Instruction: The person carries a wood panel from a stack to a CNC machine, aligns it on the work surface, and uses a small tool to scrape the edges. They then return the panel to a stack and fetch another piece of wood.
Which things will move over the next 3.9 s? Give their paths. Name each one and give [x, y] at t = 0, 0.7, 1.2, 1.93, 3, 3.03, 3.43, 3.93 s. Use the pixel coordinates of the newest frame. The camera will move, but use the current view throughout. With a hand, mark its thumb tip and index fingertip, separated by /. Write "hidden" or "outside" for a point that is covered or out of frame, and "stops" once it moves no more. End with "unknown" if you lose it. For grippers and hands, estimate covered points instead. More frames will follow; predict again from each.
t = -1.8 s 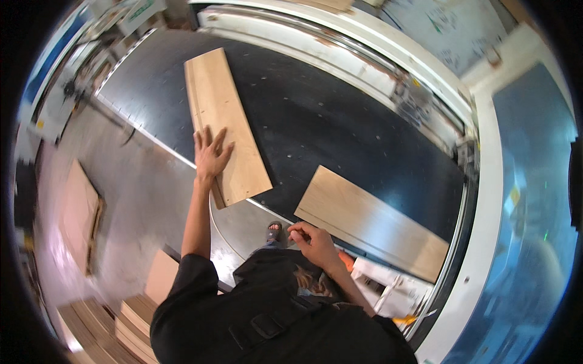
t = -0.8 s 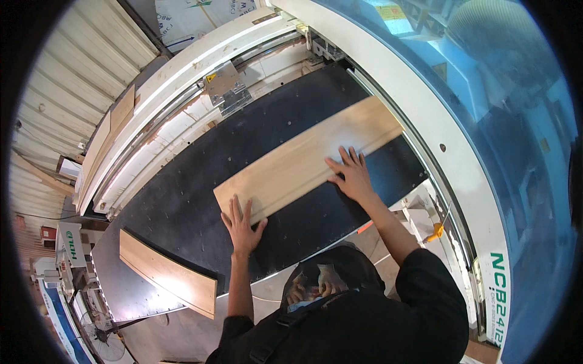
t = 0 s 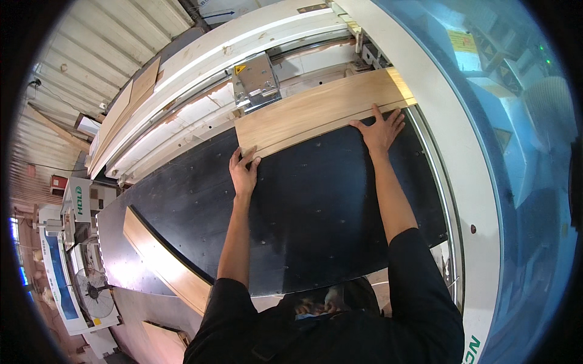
light wood panel with groove: [326, 109] [318, 107] [318, 108] [301, 110] [318, 106] [319, 105] [303, 109] [320, 106]
left hand: [258, 158]/[253, 147] [268, 149]/[252, 134] [275, 145]/[253, 135] [277, 145]/[254, 135] [275, 146]/[252, 135] stops

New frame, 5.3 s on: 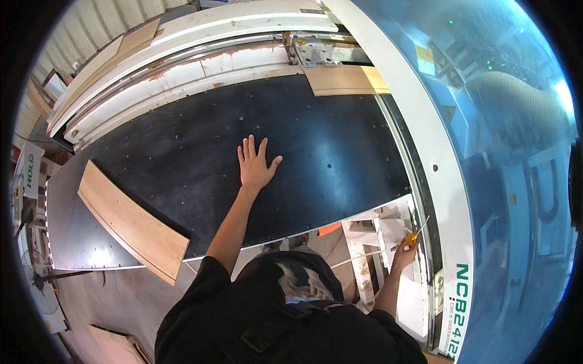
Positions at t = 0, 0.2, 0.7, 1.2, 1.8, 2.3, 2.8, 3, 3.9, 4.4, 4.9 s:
yellow air blow gun: [412, 239] [414, 239] [372, 220] [362, 223] [402, 230] [349, 227] [341, 255] [346, 240] [367, 237] [409, 238] [415, 241]
left hand: [279, 157]/[263, 138] [280, 157]/[264, 138] [276, 156]/[261, 138] [275, 155]/[260, 138] [291, 177]/[280, 156] [347, 243]/[351, 223] [333, 262]/[341, 249] [344, 253]/[346, 237] [288, 186]/[282, 166] [281, 177]/[277, 161] [283, 179]/[278, 162]
right hand: [405, 235]/[417, 236] [407, 236]/[415, 237] [364, 222]/[363, 226] [350, 223]/[349, 224] [391, 225]/[387, 226] [375, 222]/[373, 201] [399, 191]/[392, 207] [380, 215]/[379, 196] [357, 237]/[352, 241] [402, 233]/[396, 238] [410, 236]/[413, 236]

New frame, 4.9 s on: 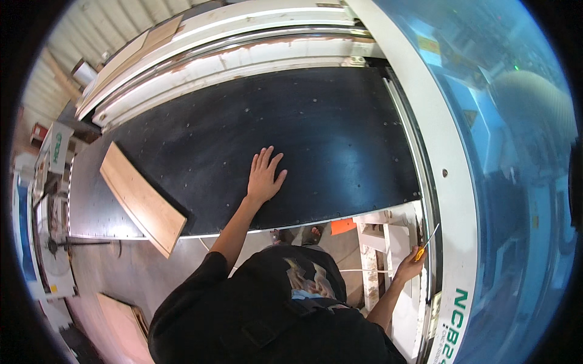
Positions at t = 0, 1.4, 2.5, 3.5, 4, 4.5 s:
yellow air blow gun: [419, 254] [415, 258] [409, 268] stops
left hand: [284, 171]/[280, 154] [286, 174]/[283, 155] [318, 301]/[336, 301] [299, 348]/[305, 353] [291, 363]/outside [212, 343]/[213, 344]
right hand: [416, 247]/[420, 248] [411, 260]/[425, 262] [262, 310]/[262, 309] [232, 323]/[232, 318] [220, 319]/[222, 315] [172, 286]/[175, 284]

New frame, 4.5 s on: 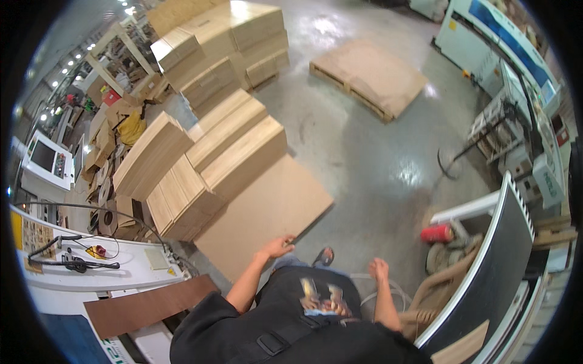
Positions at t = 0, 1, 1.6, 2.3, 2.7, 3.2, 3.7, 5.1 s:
light wood panel with groove: [242, 149] [242, 149] [242, 149] [242, 149] [242, 149] [255, 152] [264, 152] [351, 124]
left hand: [293, 248]/[292, 237] [346, 159]/[342, 158] [335, 205]/[335, 211] [289, 154]/[291, 157] [275, 155]/[281, 163] [268, 157]/[277, 161] [287, 153]/[293, 158] [385, 155]/[375, 162]
right hand: [374, 258]/[372, 259] [412, 203]/[410, 204] [387, 135]/[389, 139] [317, 119]/[320, 124] [281, 132]/[284, 134] [284, 139]/[288, 139] [301, 130]/[303, 135] [305, 77]/[303, 88]

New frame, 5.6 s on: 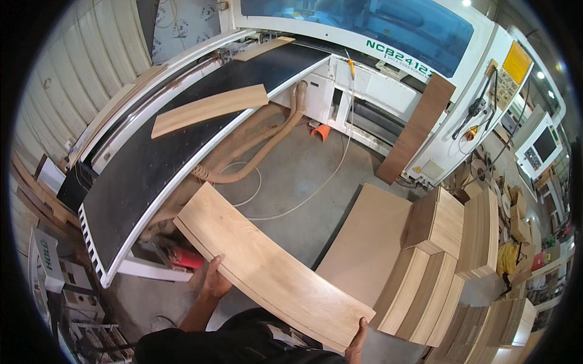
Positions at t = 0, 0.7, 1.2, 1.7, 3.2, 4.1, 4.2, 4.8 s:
light wood panel with groove: [269, 273] [332, 149] [333, 103] [310, 96] [292, 61] [298, 52] stops
left hand: [220, 258]/[234, 249] [300, 144]/[305, 144] [308, 97]/[310, 102] [292, 77]/[284, 84] [233, 75]/[224, 83] [252, 82]/[254, 88] [253, 83]/[255, 89] [259, 81]/[252, 91]
right hand: [366, 320]/[357, 312] [409, 209]/[402, 222] [399, 139]/[394, 149] [370, 85]/[364, 91] [349, 79]/[346, 86] [325, 61]/[325, 64] [325, 60]/[325, 64] [353, 66]/[360, 67]

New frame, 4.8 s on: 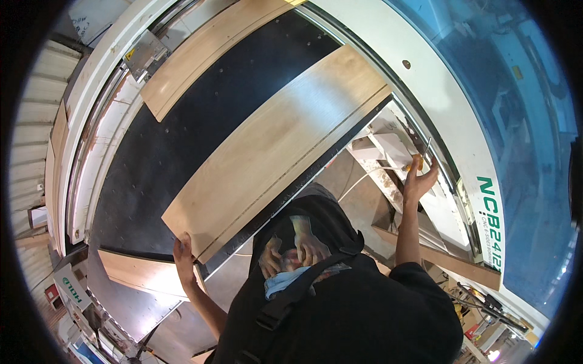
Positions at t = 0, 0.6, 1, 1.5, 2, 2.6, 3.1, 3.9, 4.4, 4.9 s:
light wood panel with groove: [273, 146] [271, 147] [266, 151] [264, 154] [267, 154] [270, 155] [270, 155] [249, 170] [257, 163] [271, 147]
yellow air blow gun: [416, 163] [418, 155] [381, 195] [412, 182] [358, 200] [384, 188] [347, 202] [354, 106] [345, 198] [309, 97]
left hand: [185, 235]/[182, 230] [261, 124]/[247, 117] [263, 126]/[248, 117] [268, 124]/[253, 115] [263, 119]/[253, 116] [265, 118]/[255, 118] [264, 117]/[257, 116] [191, 176]/[189, 175] [193, 182]/[192, 182] [206, 86]/[193, 70]
right hand: [416, 156]/[430, 156] [411, 153]/[405, 154] [366, 197]/[365, 202] [400, 180]/[397, 187] [338, 209]/[346, 213] [368, 189]/[371, 197] [332, 207]/[342, 206] [345, 116]/[363, 109] [335, 208]/[342, 201] [297, 105]/[312, 103]

